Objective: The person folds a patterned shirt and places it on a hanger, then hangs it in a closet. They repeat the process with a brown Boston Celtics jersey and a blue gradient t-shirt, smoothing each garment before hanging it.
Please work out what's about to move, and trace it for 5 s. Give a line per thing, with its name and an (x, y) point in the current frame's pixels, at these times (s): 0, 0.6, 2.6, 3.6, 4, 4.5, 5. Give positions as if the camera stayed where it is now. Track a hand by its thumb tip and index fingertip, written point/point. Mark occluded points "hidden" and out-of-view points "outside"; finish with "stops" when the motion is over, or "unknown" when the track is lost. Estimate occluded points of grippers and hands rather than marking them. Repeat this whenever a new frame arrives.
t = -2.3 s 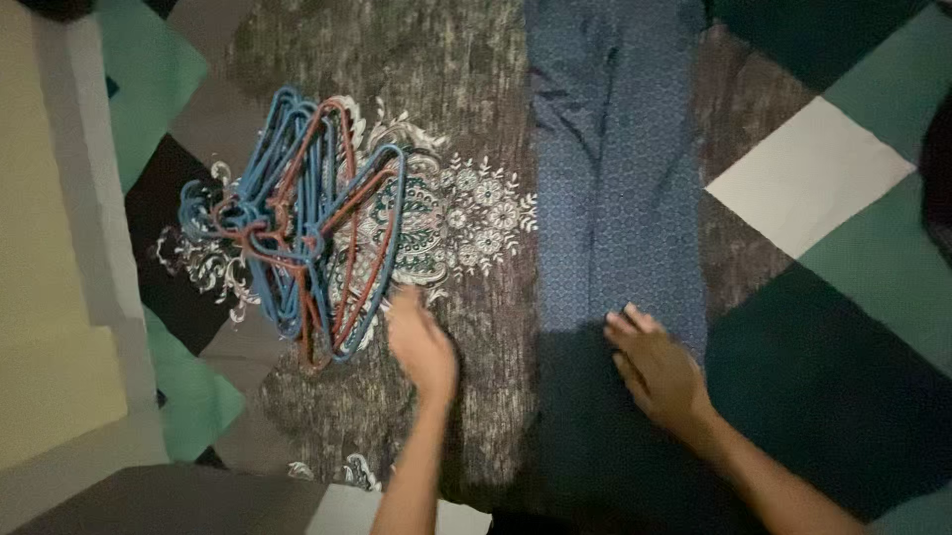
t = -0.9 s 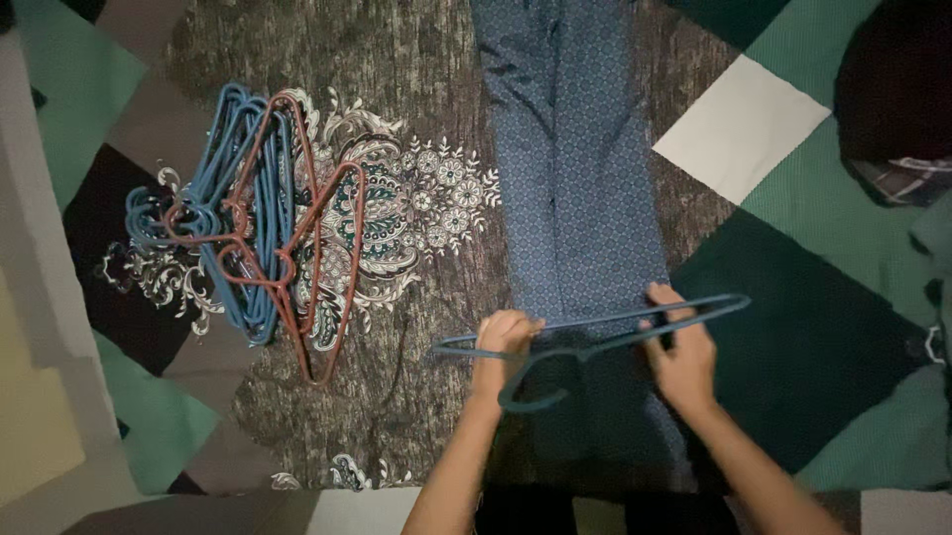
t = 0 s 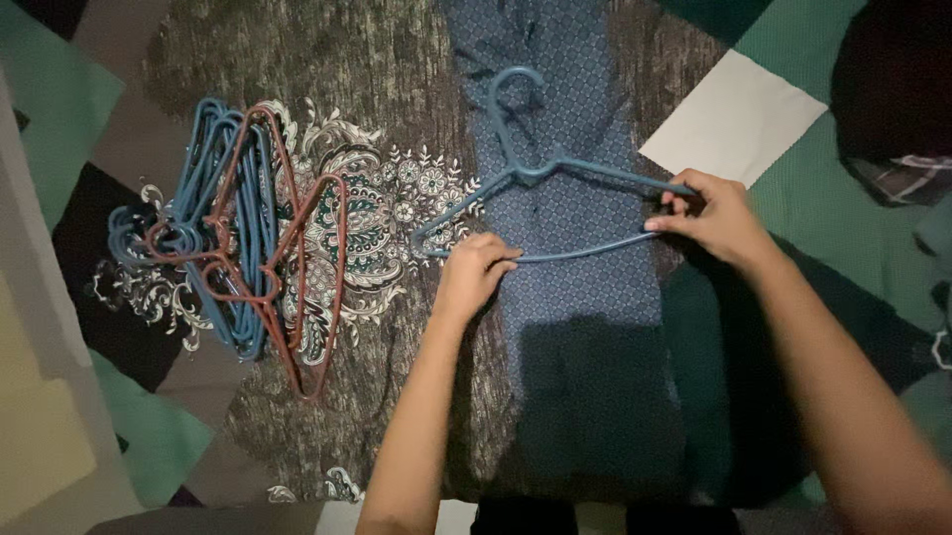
blue plastic hanger: (543, 186) (525, 205) (538, 190) (553, 202) (559, 195) (558, 186) (568, 137)
blue patterned shirt: (568, 238) (568, 238) hidden (579, 261) (583, 254) (588, 258) (591, 257)
left hand: (517, 266)/(520, 252) (469, 228)/(468, 229) unknown
right hand: (650, 228)/(667, 210) (635, 219)/(667, 207) (635, 248)/(680, 228) (654, 231)/(707, 218) (660, 228)/(714, 215) (662, 227)/(720, 223) (677, 213)/(721, 202)

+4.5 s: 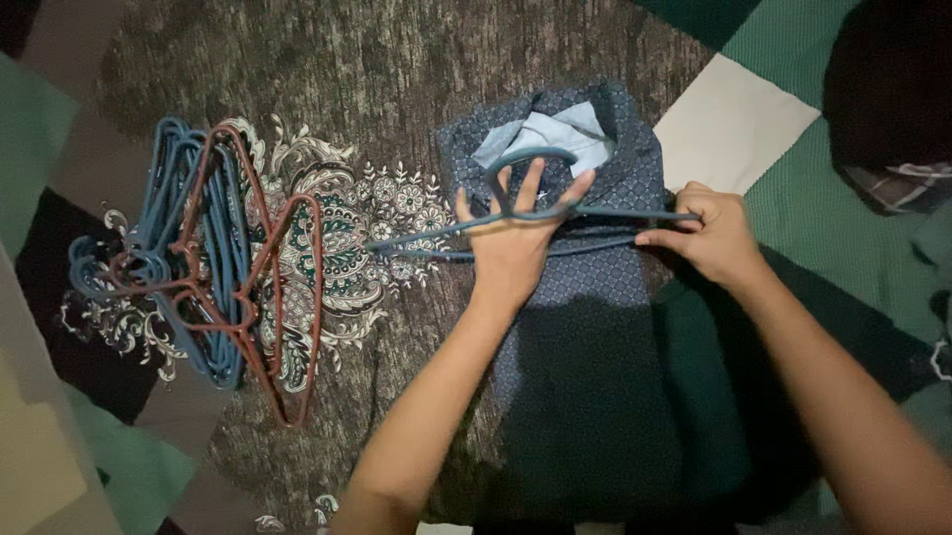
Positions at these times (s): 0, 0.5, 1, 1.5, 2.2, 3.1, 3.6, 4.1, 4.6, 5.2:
blue plastic hanger: (535, 218) (542, 168) (537, 140) (532, 145) (503, 137) (492, 170) (486, 119) (486, 119) (527, 121) (522, 127)
blue patterned shirt: (573, 282) (576, 285) (578, 285) (577, 288) (581, 284) (556, 287) (542, 279) (544, 271) (561, 291) (553, 294)
left hand: (550, 211)/(584, 178) (552, 220)/(582, 184) (563, 238)/(594, 202) (592, 272)/(610, 240) (601, 282)/(610, 257) (500, 146)/(529, 92) (431, 229)/(421, 146) (471, 209)/(441, 159) (479, 363)/(488, 297) (488, 226)/(473, 231)
right hand: (643, 242)/(700, 234) (657, 225)/(700, 212) (661, 220)/(696, 199) (662, 223)/(667, 198) (645, 138)/(645, 168) (601, 149)/(620, 151) (567, 189)/(535, 116) (578, 188)/(579, 162) (601, 224)/(611, 156) (636, 176)/(634, 157)

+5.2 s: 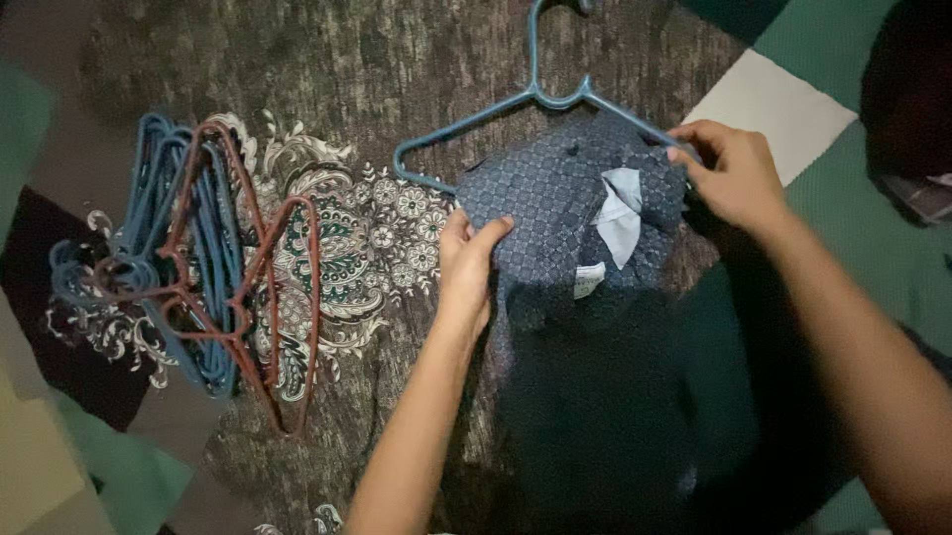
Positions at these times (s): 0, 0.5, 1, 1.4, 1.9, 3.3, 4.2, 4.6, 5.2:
blue plastic hanger: (553, 107) (539, 116) (523, 143) (530, 130) (571, 80) (571, 80) (554, 88) (553, 100) (566, 101)
blue patterned shirt: (580, 282) (582, 311) (578, 344) (604, 339) (599, 317) (620, 244) (601, 263) (607, 257) (607, 257)
left hand: (513, 211)/(496, 216) (519, 267)/(530, 249) (508, 428)/(511, 410) (540, 443)/(539, 418) (505, 389)/(543, 374) (541, 283)/(533, 261) (494, 156)/(482, 160) (531, 196)/(526, 170) (612, 227)/(601, 181)
right hand: (672, 154)/(670, 133) (663, 166)/(644, 156) (660, 183)/(645, 173) (686, 182)/(690, 159) (683, 368)/(673, 320) (711, 290)/(713, 267) (626, 143)/(638, 133) (685, 107)/(711, 80) (621, 215)/(654, 163)

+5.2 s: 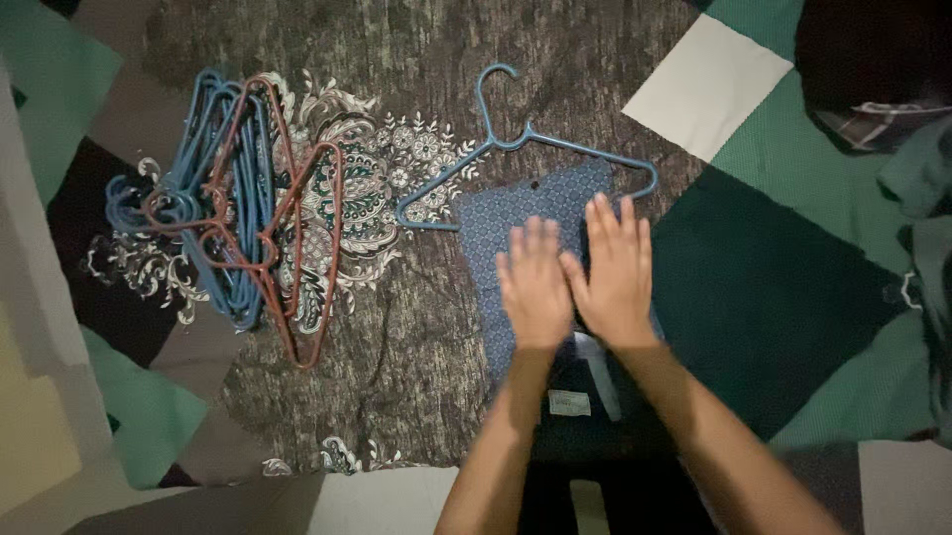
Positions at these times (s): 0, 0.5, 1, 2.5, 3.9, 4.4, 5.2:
blue plastic hanger: (513, 149) (513, 149) (513, 149) (524, 154) outside hidden hidden
blue patterned shirt: (553, 282) (553, 282) (553, 282) (577, 322) outside outside outside
left hand: (564, 263)/(553, 223) (539, 278)/(521, 241) (575, 374)/(555, 333) (427, 204)/(416, 199) outside unknown
right hand: (569, 253)/(596, 207) (590, 279)/(611, 228) (594, 368)/(606, 321) (659, 166)/(660, 166) outside unknown

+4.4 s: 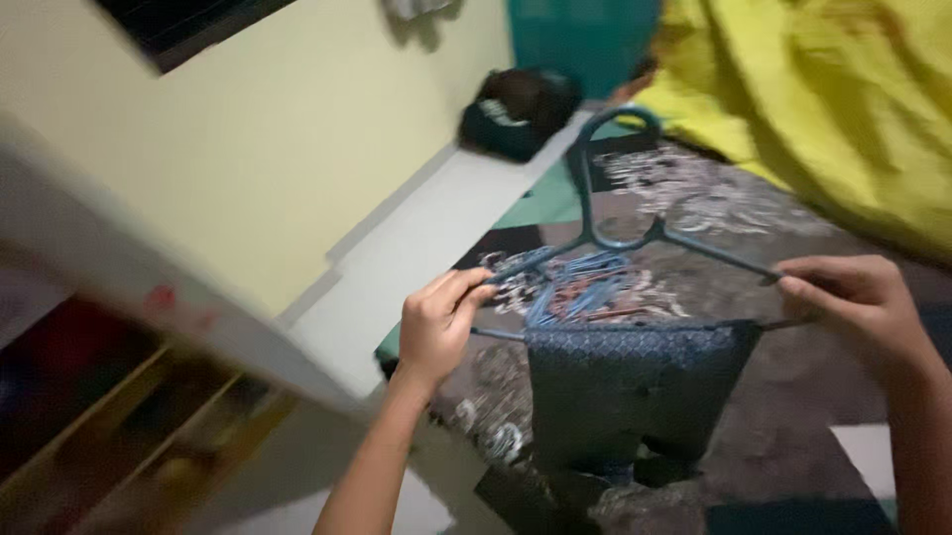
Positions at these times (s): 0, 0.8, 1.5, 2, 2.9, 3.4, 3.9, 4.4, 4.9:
blue plastic hanger: (625, 253) (235, 232) outside outside outside hidden hidden hidden hidden
blue patterned shirt: (632, 398) (380, 430) (277, 413) (222, 362) (152, 263) (123, 240) (9, 201) outside outside
left hand: (488, 287)/(485, 275) (15, 432)/outside outside unknown
right hand: (784, 285)/(778, 280) (432, 182)/(431, 183) (264, 124)/(271, 129) (157, 17)/(165, 32) outside outside outside outside outside

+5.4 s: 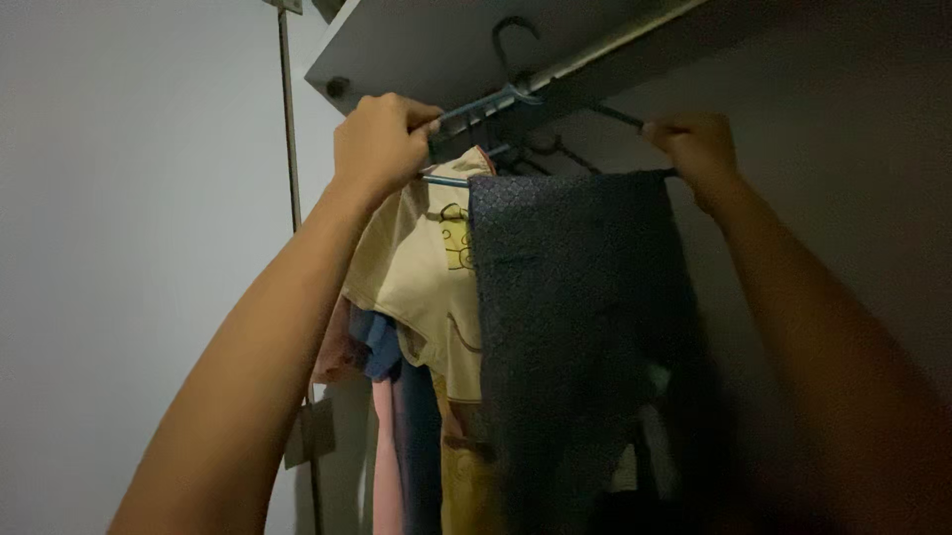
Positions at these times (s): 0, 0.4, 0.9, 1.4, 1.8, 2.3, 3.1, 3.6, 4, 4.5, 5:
blue plastic hanger: (535, 104) (538, 102) (533, 101) (523, 108) (509, 113) (509, 125) (496, 145) (429, 172) (429, 172) (429, 172) hidden
blue patterned shirt: (595, 349) (590, 341) (595, 320) (614, 329) (623, 336) (640, 337) (608, 325) (562, 303) stops
left hand: (432, 127)/(439, 116) (437, 112)/(439, 102) (442, 94)/(437, 83) (442, 121)/(437, 111) (429, 138)/(423, 127) (415, 162)/(414, 153) (427, 197)/(400, 156) (469, 244)/(433, 203) (493, 249)/(454, 207) (504, 222)/(481, 172) (562, 239)/(555, 185)
right hand: (644, 131)/(646, 136) (646, 137)/(645, 137) (649, 123)/(649, 128) (640, 125)/(642, 139) (629, 130)/(629, 144) (635, 142)/(630, 138) (608, 176)/(612, 162) (595, 216)/(600, 166) (563, 229)/(574, 170) (568, 225)/(590, 163) (603, 289)/(653, 229)

